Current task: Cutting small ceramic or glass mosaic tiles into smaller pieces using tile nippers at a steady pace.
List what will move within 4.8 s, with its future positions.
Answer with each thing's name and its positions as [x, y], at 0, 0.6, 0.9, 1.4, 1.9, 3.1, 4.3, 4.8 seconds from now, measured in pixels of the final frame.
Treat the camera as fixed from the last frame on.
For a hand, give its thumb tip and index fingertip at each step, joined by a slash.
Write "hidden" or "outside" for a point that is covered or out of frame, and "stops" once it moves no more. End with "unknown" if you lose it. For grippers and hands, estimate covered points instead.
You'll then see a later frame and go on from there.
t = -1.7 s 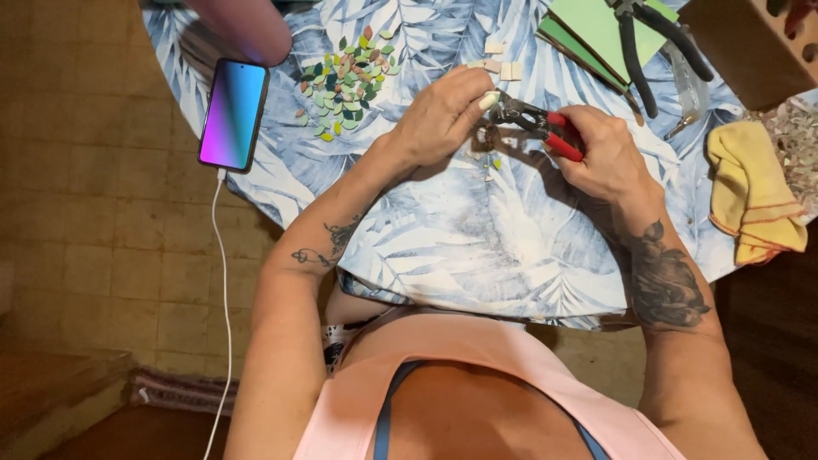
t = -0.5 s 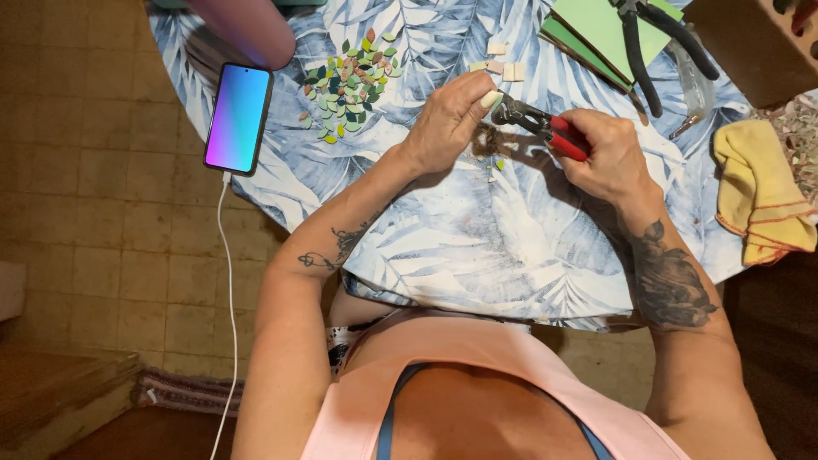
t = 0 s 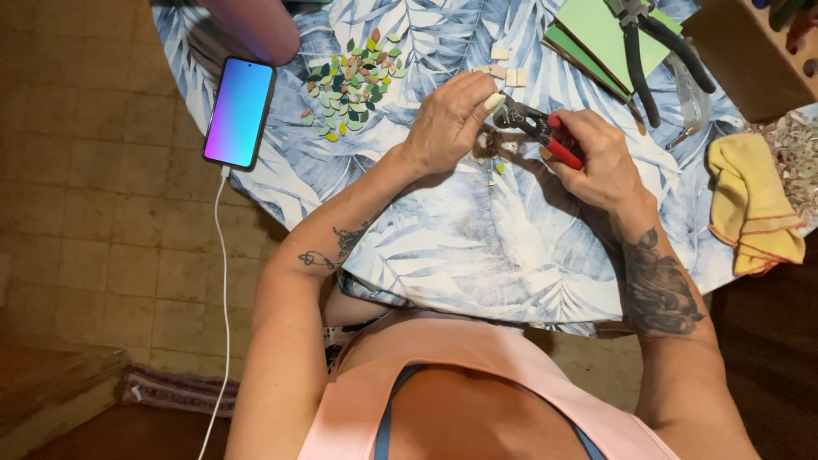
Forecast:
small light green tile piece: [500, 105] [499, 107] [498, 108] [498, 110] [494, 112] [493, 119] [495, 114] [491, 122]
left hand: [493, 100]/[484, 114] [493, 100]/[483, 116] [491, 102]/[482, 116] [492, 104]/[481, 118] [489, 105]/[480, 119] [483, 113]/[469, 124] [488, 110]/[487, 122] [479, 119]/[470, 130]
right hand: [550, 155]/[551, 118] [558, 157]/[553, 124] [548, 154]/[550, 120] [552, 156]/[551, 126] [562, 156]/[554, 138] [551, 162]/[549, 123] [555, 159]/[551, 134] [548, 163]/[548, 125]

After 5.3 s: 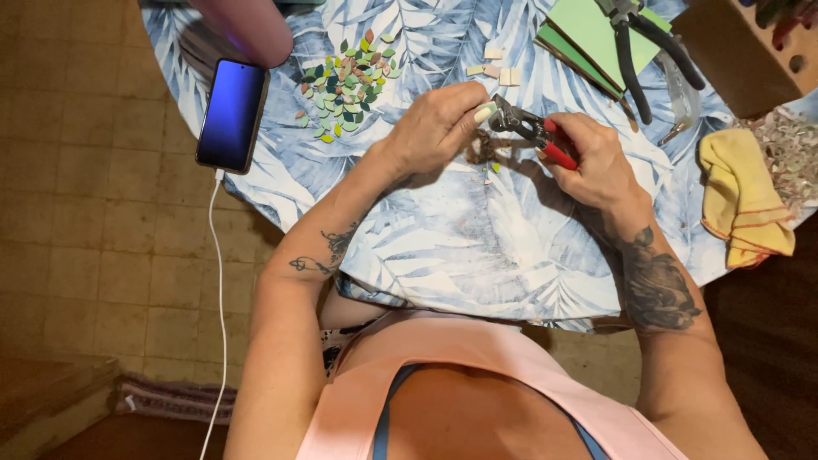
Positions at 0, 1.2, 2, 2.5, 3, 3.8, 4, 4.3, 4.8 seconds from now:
red-handled tile nippers: [534, 130] [532, 135] [524, 146] [521, 148] [526, 142] stops
small light green tile piece: [492, 109] [487, 109] [472, 135] [474, 131] [484, 126] [483, 114] stops
left hand: [480, 109]/[478, 121] [480, 108]/[470, 127] [457, 129]/[453, 132] [475, 115]/[459, 127] [486, 118]/[470, 121] [481, 97]/[470, 107] [480, 97]/[469, 107] [480, 97]/[469, 106] [484, 100]/[465, 119]
right hand: [545, 156]/[545, 125] [557, 158]/[547, 145] [540, 171]/[535, 130] [539, 174]/[532, 136] [544, 168]/[539, 129] [535, 164]/[534, 128] stops

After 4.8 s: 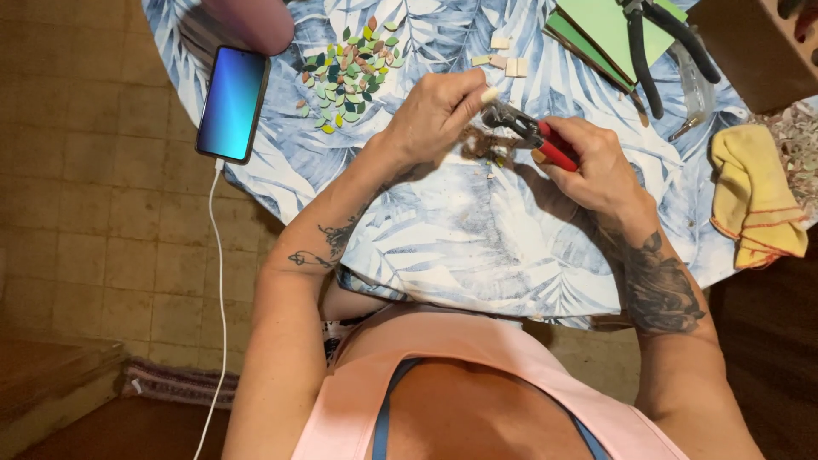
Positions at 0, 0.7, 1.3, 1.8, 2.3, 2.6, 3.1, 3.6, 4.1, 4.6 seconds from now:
left hand: [487, 92]/[468, 111] [487, 94]/[475, 110] [486, 99]/[476, 117] [489, 101]/[481, 115] [483, 98]/[474, 112] [481, 103]/[468, 115] [477, 112]/[467, 120] [491, 103]/[490, 117] [486, 104]/[481, 117] [494, 107]/[483, 120]

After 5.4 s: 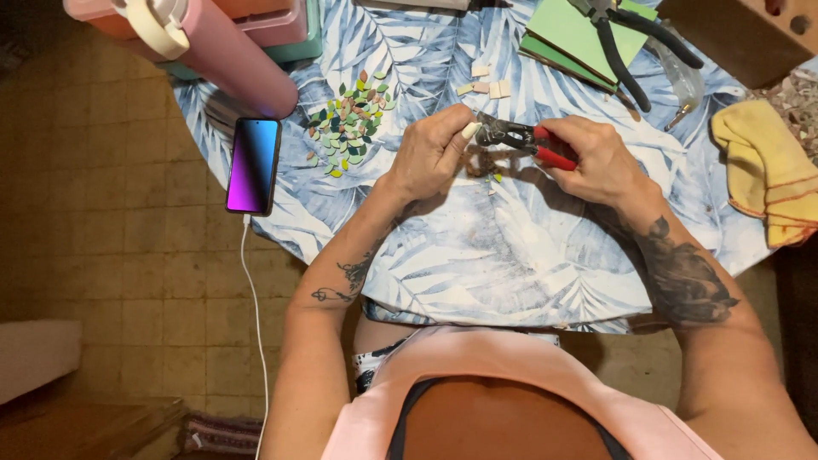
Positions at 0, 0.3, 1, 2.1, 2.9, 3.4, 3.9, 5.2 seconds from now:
red-handled tile nippers: [528, 141] [526, 140] [528, 143] [526, 136] [527, 140] [525, 139] [528, 141] [548, 109]
left hand: [467, 126]/[468, 138] [467, 124]/[467, 138] [469, 127]/[469, 141] [470, 117]/[470, 136] [468, 122]/[465, 138] [468, 121]/[466, 137] [467, 122]/[467, 138] [345, 164]/[335, 171]
right hand: [543, 164]/[538, 131] [543, 169]/[537, 127] [545, 167]/[537, 134] [541, 167]/[536, 127] [544, 165]/[539, 137] [538, 166]/[534, 124] [546, 164]/[539, 137] [533, 137]/[525, 131]

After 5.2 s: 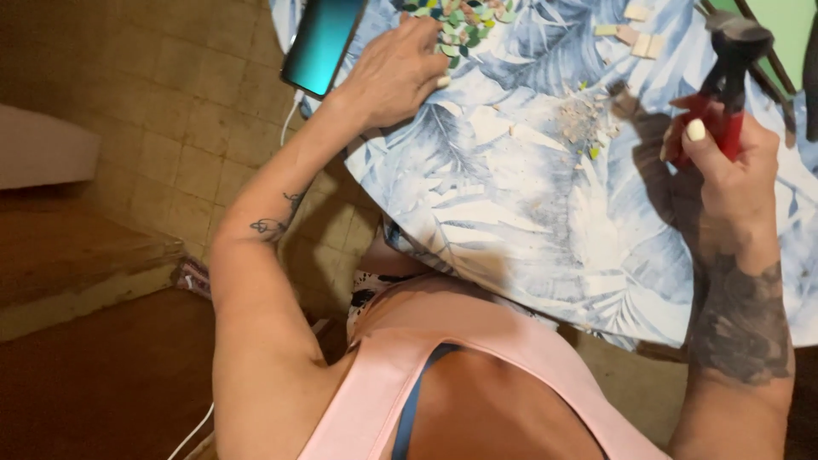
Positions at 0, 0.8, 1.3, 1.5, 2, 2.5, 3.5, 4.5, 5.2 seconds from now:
red-handled tile nippers: [723, 92] [736, 86] [730, 84] [726, 81] [729, 77] [706, 44] [665, 88] [658, 94] [657, 94]
small pale rectangular tile piece: [606, 29] hidden hidden hidden [626, 48] outside [633, 22] [629, 39] [625, 44]
left hand: [440, 69]/[426, 73] [603, 58]/[632, 38] [605, 25]/[611, 17] [608, 20]/[611, 24] [634, 35]/[635, 32] outside [621, 36]/[638, 9] [612, 42]/[624, 20] [598, 47]/[614, 50]
right hand: [685, 120]/[674, 108] [704, 119]/[690, 107] [707, 116]/[689, 99] [702, 117]/[687, 104] [702, 110]/[694, 118] [682, 100]/[707, 54] [659, 138]/[680, 81] [652, 138]/[666, 85] [653, 131]/[663, 92]

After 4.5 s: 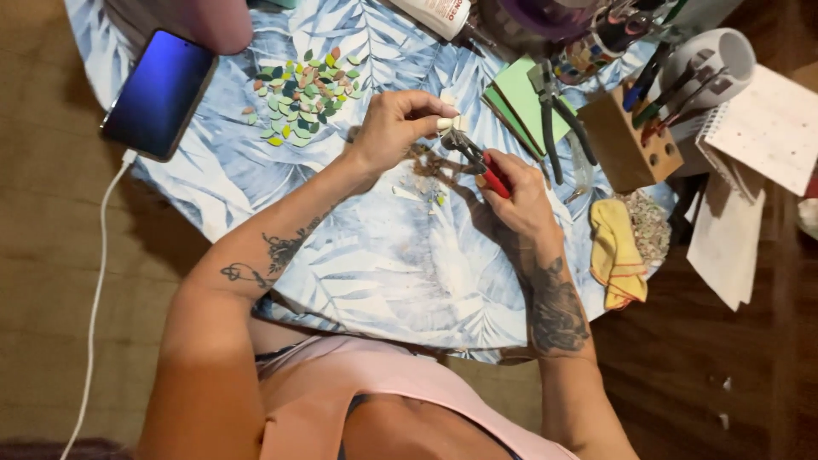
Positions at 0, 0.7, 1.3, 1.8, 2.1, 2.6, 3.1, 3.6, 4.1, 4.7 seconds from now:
small pale rectangular tile piece: [455, 121] [449, 125] [446, 127] [447, 130] [448, 130] [442, 136] [443, 139] [446, 137] [439, 143] [447, 139]
left hand: [449, 122]/[454, 108] [436, 126]/[446, 128] [436, 124]/[447, 130] [433, 129]/[448, 132] [435, 131]/[447, 132] [431, 137]/[444, 138] [435, 139]/[427, 143] [434, 140]/[445, 139] [429, 143]/[431, 147] [443, 138]/[440, 152]

